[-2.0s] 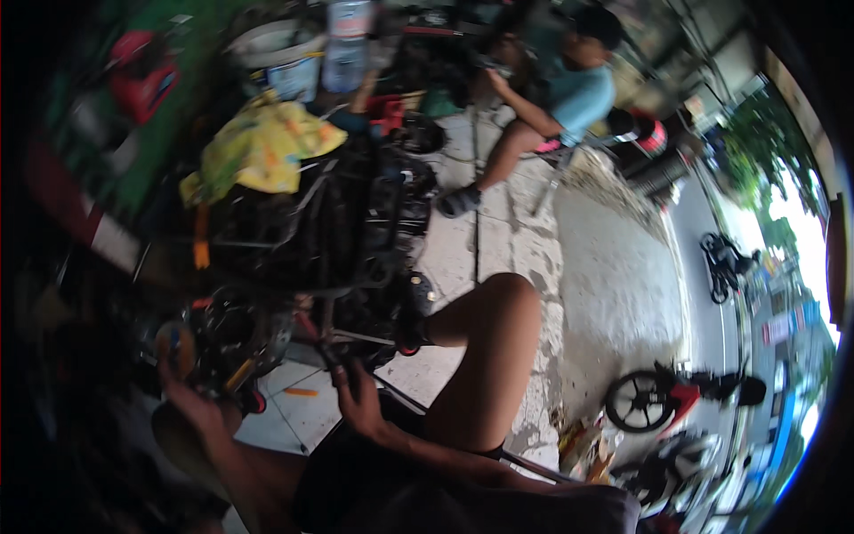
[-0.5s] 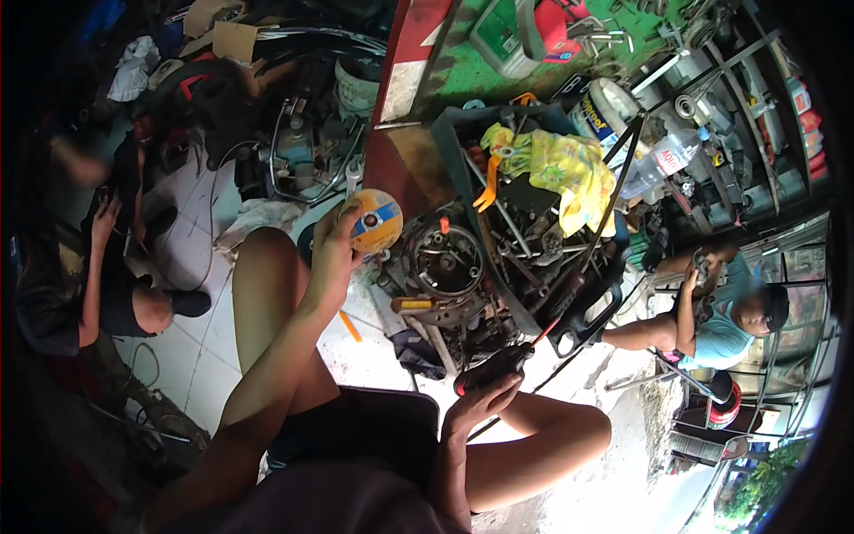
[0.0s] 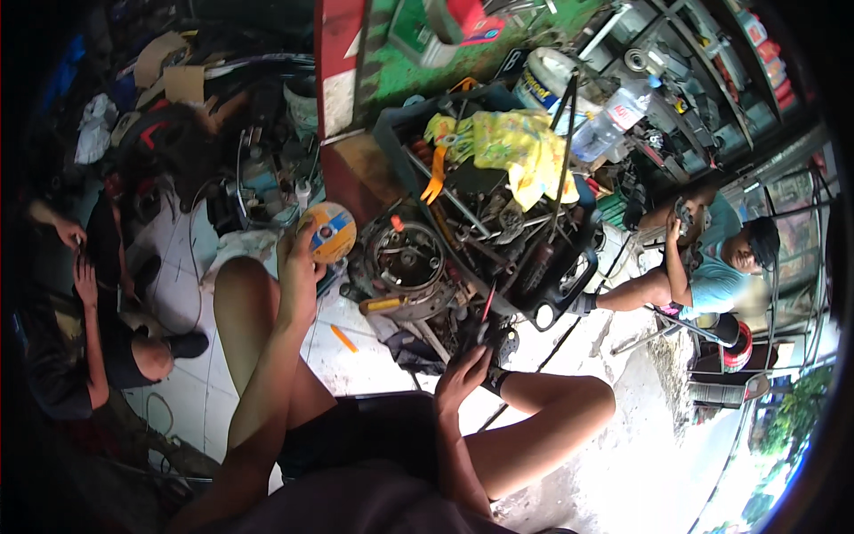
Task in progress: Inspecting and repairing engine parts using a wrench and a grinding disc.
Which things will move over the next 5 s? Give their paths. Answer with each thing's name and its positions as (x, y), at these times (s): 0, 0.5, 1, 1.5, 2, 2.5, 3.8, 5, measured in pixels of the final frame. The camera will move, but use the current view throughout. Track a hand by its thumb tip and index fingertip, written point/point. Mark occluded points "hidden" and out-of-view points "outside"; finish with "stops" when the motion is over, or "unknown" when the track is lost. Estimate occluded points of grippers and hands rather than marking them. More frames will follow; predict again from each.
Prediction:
black power tool with red bit: (478, 339) (475, 337) (480, 331) (505, 350) (443, 372) (442, 357) (477, 344) (482, 338)
right hand: (482, 349)/(472, 343) (478, 345)/(469, 343) (481, 343)/(470, 336) (517, 363)/(505, 346) (450, 376)/(439, 370) (450, 366)/(440, 371) (481, 355)/(479, 339) (486, 341)/(477, 336)

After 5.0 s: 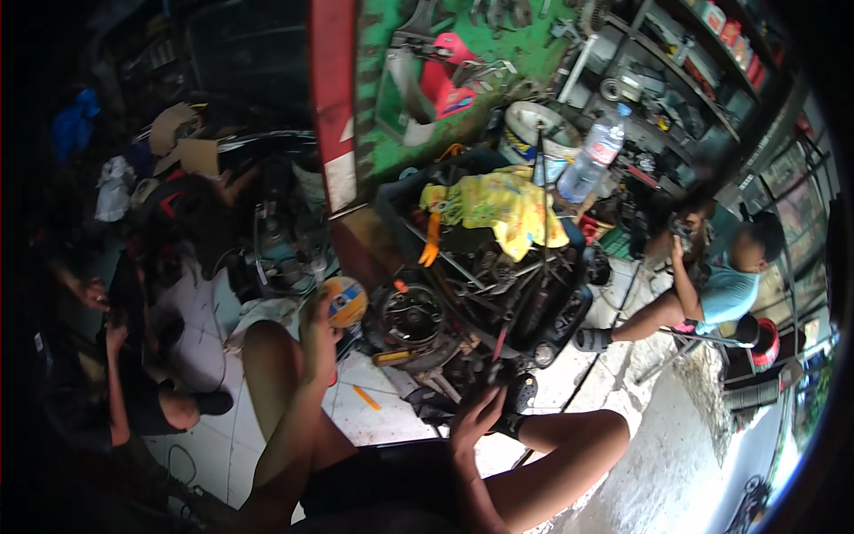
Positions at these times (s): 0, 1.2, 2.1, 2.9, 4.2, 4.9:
black power tool with red bit: (488, 383) (453, 406) (483, 403) (484, 398) (485, 384) (479, 403)
left hand: (324, 294)/(328, 289) (338, 285)/(351, 285) (334, 285)/(349, 288) (335, 285)/(353, 287) (337, 286)/(356, 291) (334, 286)/(348, 289)
right hand: (493, 385)/(484, 382) (458, 409)/(466, 399) (476, 405)/(487, 391) (493, 395)/(502, 387) (505, 382)/(504, 371) (482, 402)/(492, 392)

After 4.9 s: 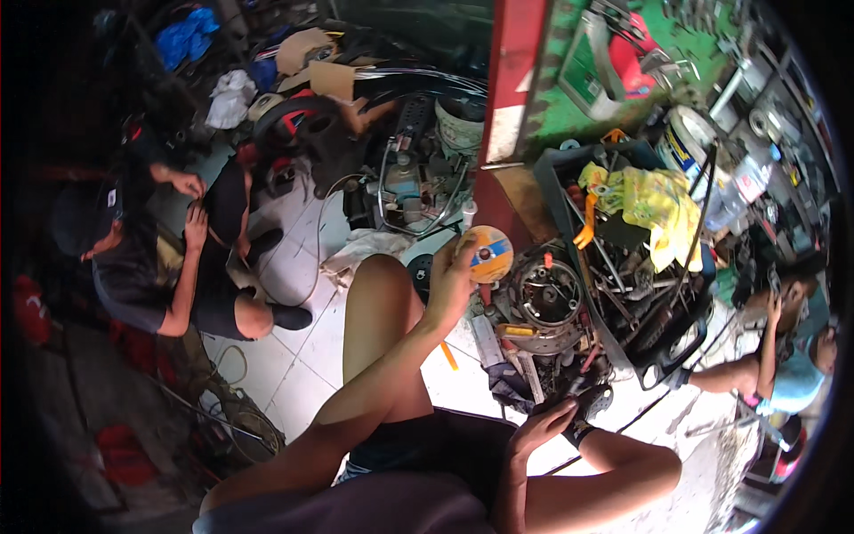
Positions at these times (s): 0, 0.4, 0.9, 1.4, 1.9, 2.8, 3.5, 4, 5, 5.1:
orange and blue grinding disc: (484, 254) (475, 254) (463, 255) (471, 256) (481, 254) (480, 258) (477, 252) (473, 256) (487, 268) (494, 271)
small silver open-end wrench: (467, 219) (457, 223) (447, 219) (455, 219) (463, 223) (463, 226) (458, 224) (455, 224) (471, 235) (484, 239)
black power tool with red bit: (563, 398) (581, 375) (592, 392) (577, 400) (542, 396) (556, 397) (587, 386) (519, 391) (551, 395) (526, 384)
left hand: (471, 237)/(484, 244) (458, 240)/(461, 241) (451, 240)/(451, 236) (457, 243)/(456, 237) (464, 241)/(470, 239) (464, 241)/(469, 242) (462, 238)/(469, 239) (466, 242)/(471, 244) (476, 252)/(481, 265) (489, 256)/(494, 266)
right hand: (568, 399)/(578, 391) (587, 386)/(588, 377) (591, 395)/(578, 384) (577, 400)/(564, 387) (543, 405)/(543, 391) (549, 406)/(545, 398) (588, 395)/(580, 383) (535, 401)/(530, 394) (550, 400)/(548, 390) (538, 396)/(533, 387)

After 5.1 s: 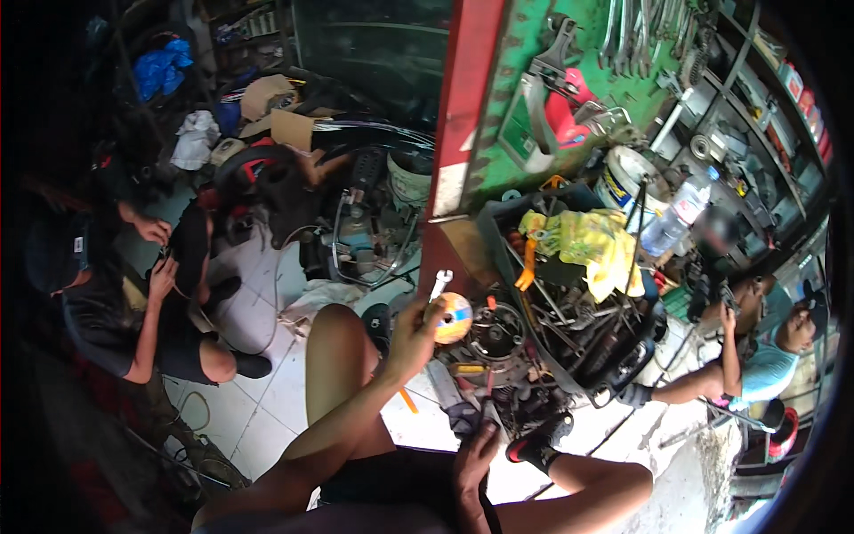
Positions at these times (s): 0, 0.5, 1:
black power tool with red bit: (486, 418) (509, 431) (505, 430)
right hand: (498, 427)/(493, 421) (519, 432)/(527, 427) (519, 430)/(517, 420)

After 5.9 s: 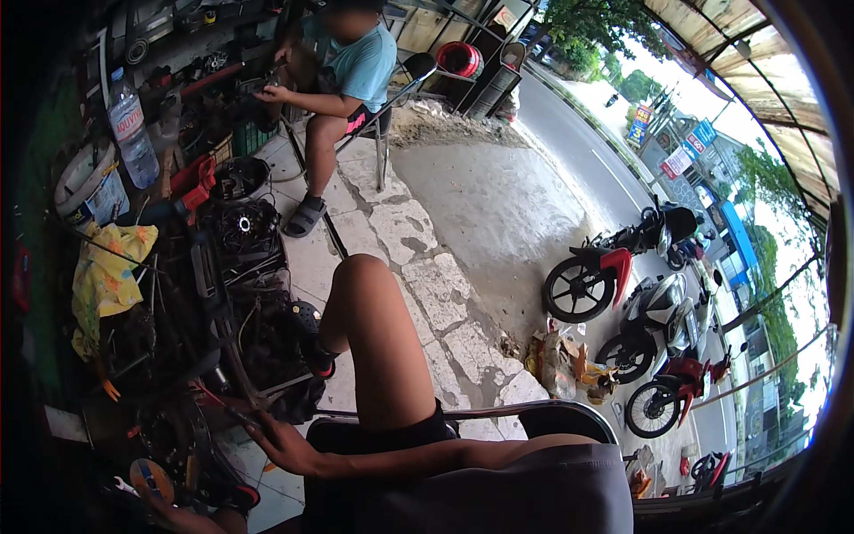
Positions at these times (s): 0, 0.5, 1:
black power tool with red bit: (251, 422) (237, 423) (202, 399)
right hand: (248, 427)/(246, 409) (242, 432)/(238, 415) (215, 411)/(216, 391)

